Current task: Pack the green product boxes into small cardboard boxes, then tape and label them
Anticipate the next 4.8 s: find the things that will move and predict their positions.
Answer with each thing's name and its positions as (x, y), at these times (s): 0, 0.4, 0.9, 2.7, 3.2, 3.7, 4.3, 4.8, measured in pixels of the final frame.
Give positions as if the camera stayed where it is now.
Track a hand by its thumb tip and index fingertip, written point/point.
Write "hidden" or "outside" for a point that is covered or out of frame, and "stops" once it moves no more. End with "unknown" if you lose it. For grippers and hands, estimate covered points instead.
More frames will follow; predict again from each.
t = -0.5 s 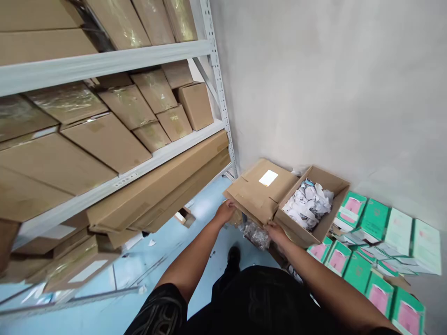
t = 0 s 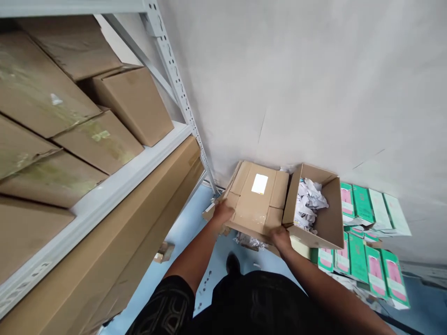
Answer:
small brown cardboard box: (256, 197) (250, 196) (303, 179) outside outside outside outside outside
left hand: (232, 211)/(229, 201) (225, 209)/(225, 204) (255, 194)/(253, 184) outside outside outside outside unknown
right hand: (270, 229)/(273, 229) (271, 227)/(271, 225) (332, 241)/(329, 228) unknown

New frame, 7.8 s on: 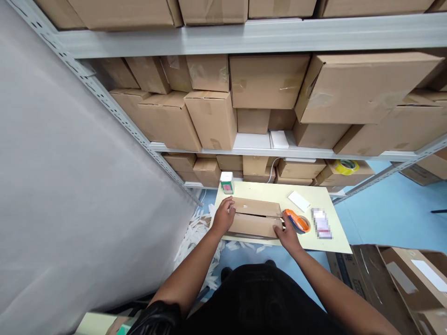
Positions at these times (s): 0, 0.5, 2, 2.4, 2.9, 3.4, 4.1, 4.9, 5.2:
small brown cardboard box: (254, 218) (252, 219) (254, 227) (254, 227) (254, 227) (254, 227) (255, 226) (257, 222) (258, 221)
orange and blue tape dispenser: (298, 221) (298, 221) (237, 217) (231, 222) (230, 223) (231, 225) (233, 218) (258, 212) (277, 213)
left hand: (234, 207)/(235, 204) (233, 215)/(237, 211) (239, 216)/(243, 215) (234, 208)/(236, 215) (227, 211)/(228, 216) (216, 222)/(220, 225) (237, 228)/(234, 210) (236, 224)/(235, 209) (236, 223)/(236, 209)
right hand: (276, 224)/(280, 211) (272, 223)/(274, 212) (252, 214)/(258, 221) (248, 215)/(255, 220) (243, 214)/(252, 218) (245, 216)/(255, 217) (243, 217)/(250, 214) (259, 215)/(268, 213) (277, 214)/(288, 216)

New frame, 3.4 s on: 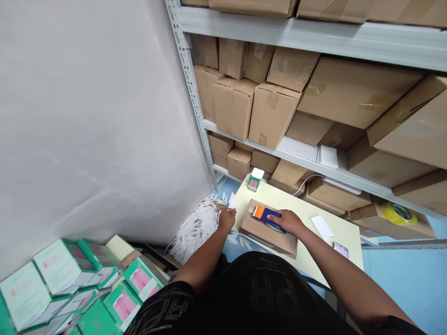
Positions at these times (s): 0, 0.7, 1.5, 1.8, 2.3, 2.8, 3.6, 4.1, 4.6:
small brown cardboard box: (269, 230) (271, 230) (274, 227) (275, 226) (278, 225) (278, 224) (278, 223) (277, 224) hidden
orange and blue tape dispenser: (267, 217) (267, 215) (286, 220) (304, 229) (329, 245) (326, 245) (323, 247) (322, 249) (321, 241)
left hand: (235, 209)/(237, 214) (254, 223)/(256, 206) (255, 219)/(258, 205) (255, 219)/(259, 205) (258, 218)/(261, 205) (260, 218)/(262, 205) (260, 218)/(263, 203) (259, 217)/(255, 200) unknown
right hand: (268, 216)/(275, 221) (265, 215)/(271, 216) (282, 220)/(289, 223) (301, 228)/(310, 235) (329, 246)/(338, 256) (325, 246)/(335, 253) unknown

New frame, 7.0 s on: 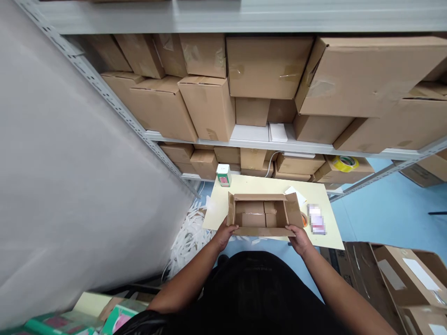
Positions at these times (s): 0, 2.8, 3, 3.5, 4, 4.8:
small brown cardboard box: (261, 215) outside outside outside outside outside
left hand: (239, 226)/(238, 217) outside unknown
right hand: (287, 226)/(287, 222) outside outside outside outside outside/(199, 328)

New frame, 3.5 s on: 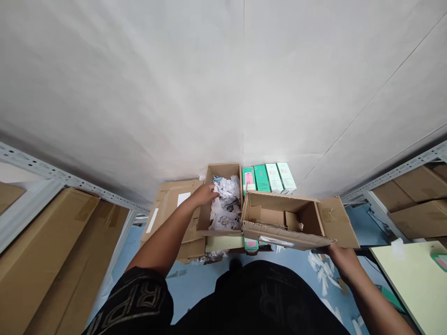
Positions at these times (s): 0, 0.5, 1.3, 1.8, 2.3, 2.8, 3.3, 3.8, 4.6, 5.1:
small brown cardboard box: (288, 221) (284, 222) (399, 269) outside outside outside stops
green and white product box: (441, 262) (441, 262) (441, 262) (441, 262) (441, 262) (441, 262) (444, 242) outside outside outside
crumpled white packing paper: (217, 190) (267, 219) (362, 251) outside outside outside outside outside hidden hidden
left hand: (220, 195)/(219, 196) (256, 217)/(260, 217) (354, 229)/(347, 202) outside/(445, 276) outside outside outside outside outside outside
right hand: (321, 238)/(318, 226) (319, 241)/(317, 229) outside/(446, 315) outside outside outside outside outside outside outside

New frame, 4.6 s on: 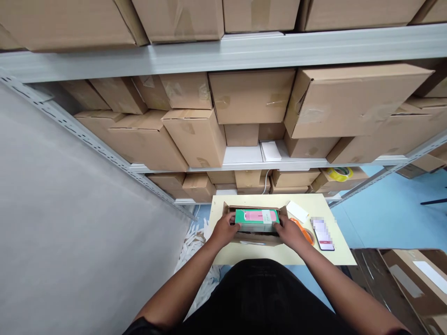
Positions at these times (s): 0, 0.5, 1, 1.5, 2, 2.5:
small brown cardboard box: (256, 229) (256, 229) (253, 235) (258, 238) (249, 263) outside
green and white product box: (256, 220) (256, 229) (258, 229) (258, 230) (241, 247) outside
left hand: (241, 224)/(240, 215) (238, 237)/(243, 226) (233, 240)/(226, 228) (230, 245)/(232, 239) (221, 313)/(218, 294) unknown
right hand: (275, 223)/(274, 221) (273, 226)/(271, 227) (275, 235)/(277, 238) (280, 233)/(281, 237) (263, 238)/(266, 241) outside

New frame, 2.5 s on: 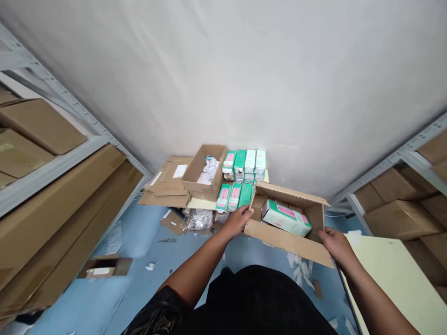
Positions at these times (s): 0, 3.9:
small brown cardboard box: (288, 222) (228, 186)
green and white product box: (286, 218) (226, 187)
right hand: (318, 231)/(317, 238) (251, 206)/(250, 212)

